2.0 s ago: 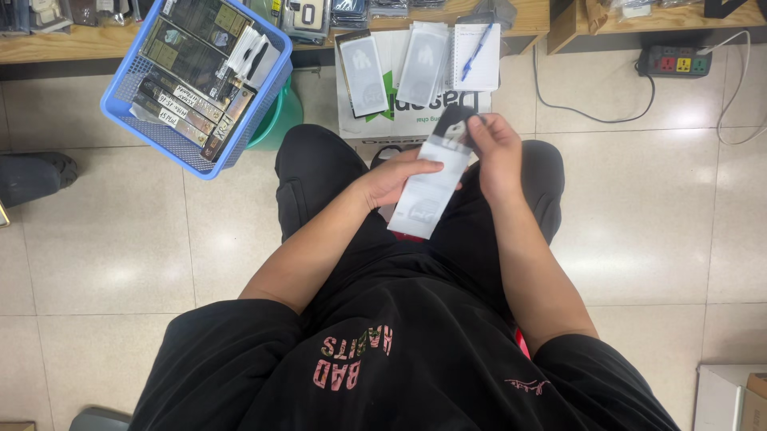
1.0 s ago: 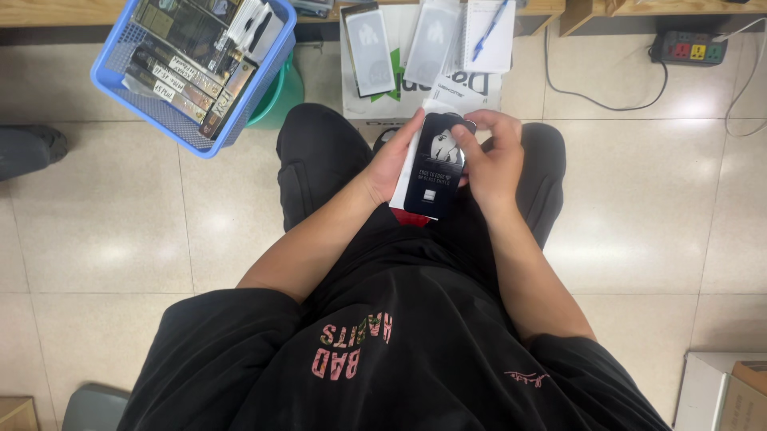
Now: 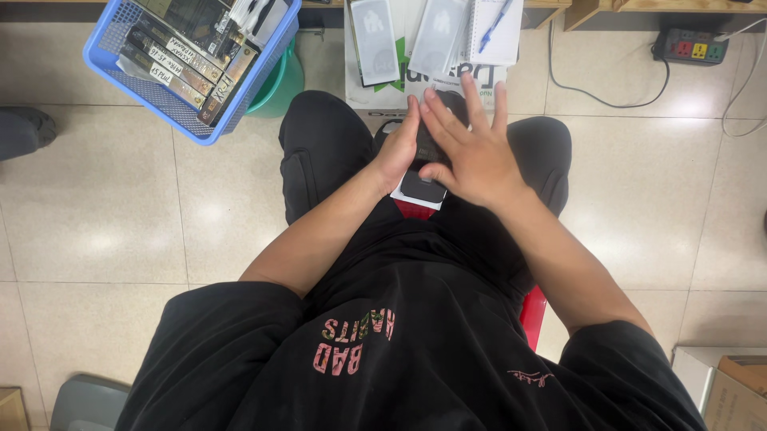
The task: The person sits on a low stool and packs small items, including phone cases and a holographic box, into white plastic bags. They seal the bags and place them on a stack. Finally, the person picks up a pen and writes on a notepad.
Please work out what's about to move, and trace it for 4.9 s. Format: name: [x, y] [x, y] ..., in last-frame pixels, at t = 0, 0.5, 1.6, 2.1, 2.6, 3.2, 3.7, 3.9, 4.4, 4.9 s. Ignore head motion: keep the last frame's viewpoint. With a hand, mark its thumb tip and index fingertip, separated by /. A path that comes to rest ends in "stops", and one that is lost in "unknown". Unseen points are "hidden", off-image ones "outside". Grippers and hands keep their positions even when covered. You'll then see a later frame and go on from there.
black screen protector: [434, 147] [414, 116] [420, 131] [414, 130] [397, 105] [413, 133] [394, 100] [413, 100] [449, 95] [427, 106]
white plastic sleeve: [417, 192] [407, 122] [412, 140] [413, 133] [395, 107] [413, 134] [384, 101] [401, 111] [412, 105] [408, 121]
left hand: [414, 102]/[426, 108] [375, 84]/[440, 100] [404, 82]/[456, 107] [402, 79]/[430, 98] [369, 60]/[425, 77] [393, 79]/[408, 88] [352, 58]/[414, 75] [388, 66]/[428, 83] [394, 65]/[455, 81] [395, 73]/[456, 94]
right hand: [420, 183]/[422, 111] [404, 234]/[397, 169] [460, 177]/[474, 104] [429, 191]/[426, 125] [412, 261]/[391, 211] [415, 193]/[405, 121] [402, 232]/[399, 173] [394, 180]/[424, 118] [471, 124]/[471, 121] [442, 135]/[457, 131]

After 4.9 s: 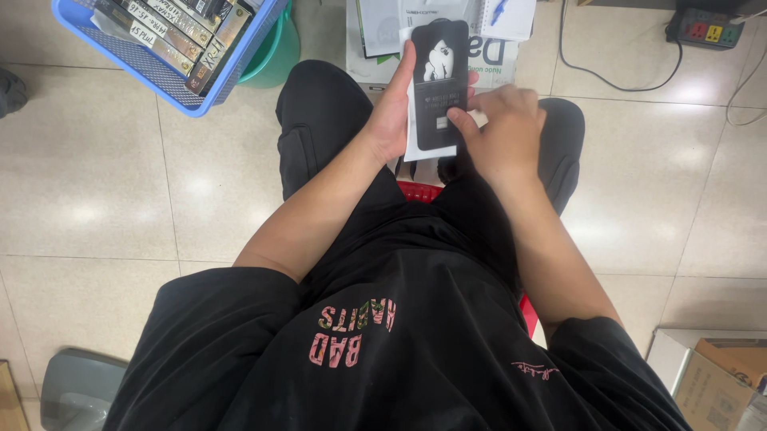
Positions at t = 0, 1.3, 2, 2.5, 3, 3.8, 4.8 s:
black screen protector: [440, 85] [439, 136] [454, 216] [464, 249] [506, 257] [649, 318] [653, 334]
white plastic sleeve: [421, 102] [429, 168] [438, 207] [428, 236] [408, 217] [420, 287] [426, 308]
left hand: [409, 47]/[474, 73] [410, 95]/[457, 96] [471, 202]/[482, 206] [463, 247]/[480, 229] [421, 211]/[429, 190] [437, 298]/[443, 273] [441, 308]/[448, 288]
right hand: [454, 117]/[469, 113] [414, 195]/[420, 111] [493, 194]/[512, 167] [479, 238]/[494, 218] [549, 260]/[532, 249] outside/[766, 348] outside/[715, 364]

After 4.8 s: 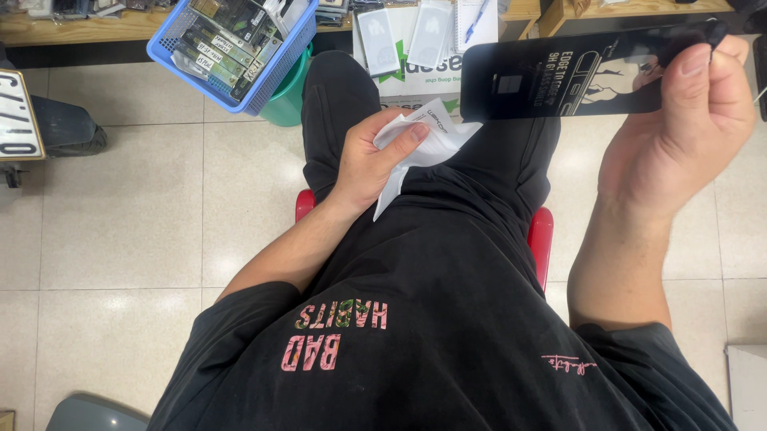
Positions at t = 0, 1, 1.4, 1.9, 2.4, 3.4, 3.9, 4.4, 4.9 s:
black screen protector: [587, 73] [585, 78] [574, 81] [572, 82] [571, 82] [566, 80] [537, 89] [532, 92] [526, 95]
left hand: [426, 135]/[430, 126] [421, 131]/[425, 130] [419, 130]/[425, 127] [418, 129]/[424, 127] [418, 127]/[422, 129] [418, 128]/[421, 123] [416, 122]/[420, 119] [422, 121]/[423, 104] [444, 125]/[449, 112]
right hand: [698, 53]/[652, 94] [683, 54]/[653, 87] [671, 57]/[639, 90] [669, 58]/[634, 95] [667, 58]/[635, 91] [663, 58]/[630, 93] [619, 67]/[606, 78] [609, 64]/[604, 87] [596, 50]/[595, 62]

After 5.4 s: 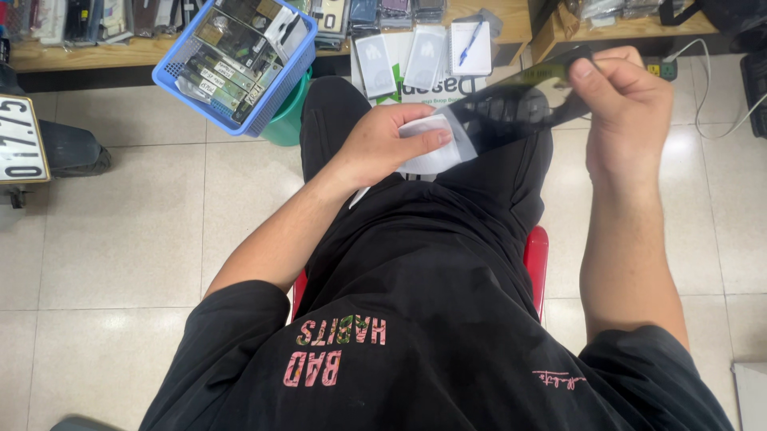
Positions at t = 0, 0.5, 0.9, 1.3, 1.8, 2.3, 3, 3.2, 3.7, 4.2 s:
black screen protector: [508, 109] [506, 113] [500, 119] [467, 131] [460, 126] [449, 130] hidden hidden hidden hidden
white plastic sleeve: [417, 150] [415, 154] [404, 167] [413, 161] [414, 169] [412, 171] [413, 166] [416, 164] [420, 160] [416, 174]
left hand: [450, 140]/[450, 126] [447, 142]/[456, 137] [445, 142]/[396, 151] [444, 137]/[450, 146] [451, 141]/[461, 133] [444, 148]/[445, 129] [446, 140]/[442, 126] [449, 139]/[447, 126] [447, 132]/[440, 125] [433, 128]/[427, 122]
right hand: [575, 70]/[576, 78] [567, 74]/[569, 83] [552, 81]/[553, 88] [500, 105]/[499, 110] [473, 119]/[474, 124] [455, 134]/[458, 143] [454, 143]/[459, 137] [454, 146]/[461, 140] [456, 133]/[459, 132] [436, 153]/[440, 142]

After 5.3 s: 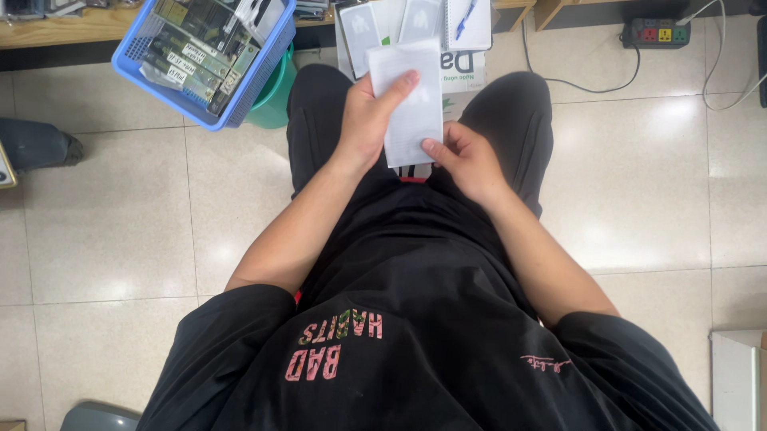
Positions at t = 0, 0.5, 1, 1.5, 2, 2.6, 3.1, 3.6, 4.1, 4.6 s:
white plastic sleeve: [409, 104] [443, 57] [414, 28] [419, 35] stops
white plastic sleeve: [361, 36] [361, 36] [361, 36] [362, 35] [351, 34] [413, 72] [406, 132] [413, 200] [420, 200] [420, 198]
left hand: [416, 83]/[418, 78] [432, 56]/[426, 54] [411, 25]/[405, 24] [372, 31]/[350, 21] [357, 28]/[347, 27] [415, 55]/[407, 52] [431, 101]/[436, 106] [449, 200]/[457, 194] [437, 198]/[458, 188] [436, 194]/[456, 180]
right hand: [428, 149]/[435, 156] [452, 92]/[450, 95] [428, 100]/[426, 100] [422, 103]/[415, 110] [421, 100]/[417, 103] [433, 116]/[432, 122] [432, 174]/[430, 175] [469, 160]/[467, 145] [452, 147]/[454, 150] [445, 173]/[441, 151]

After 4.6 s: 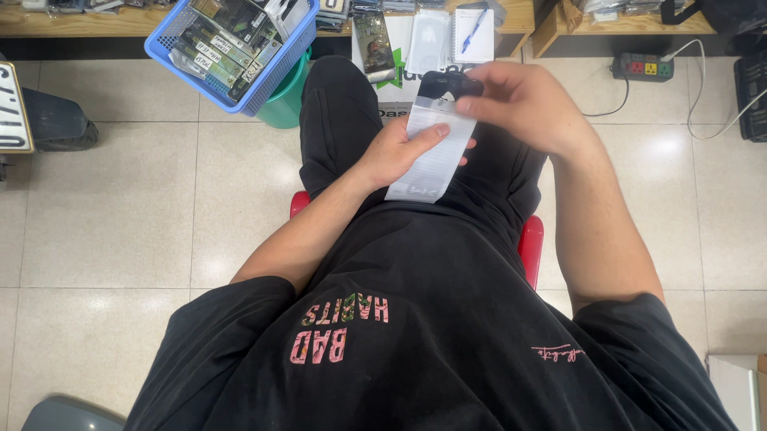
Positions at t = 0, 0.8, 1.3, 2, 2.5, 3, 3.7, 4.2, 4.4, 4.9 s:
white plastic sleeve: [431, 152] [454, 168] [454, 171] [450, 167] [445, 151] [439, 146] [440, 150] [434, 133] [433, 137] [435, 153]
black screen protector: [446, 96] [482, 126] [481, 127] [476, 119] [480, 80] [468, 78] [487, 60] [461, 102] [452, 117] [437, 126]
left hand: [449, 134]/[467, 131] [469, 167]/[484, 174] [469, 174]/[485, 181] [465, 164]/[483, 166] [450, 149]/[488, 132] [450, 127]/[482, 127] [452, 138]/[481, 131] [436, 108]/[470, 113] [426, 85]/[482, 100] [407, 85]/[479, 104]
right hand: [459, 112]/[456, 96] [493, 150]/[491, 123] [497, 142]/[497, 111] [482, 132]/[476, 75] [478, 83]/[480, 56] [480, 53]/[474, 40] [508, 32]/[514, 27] unknown

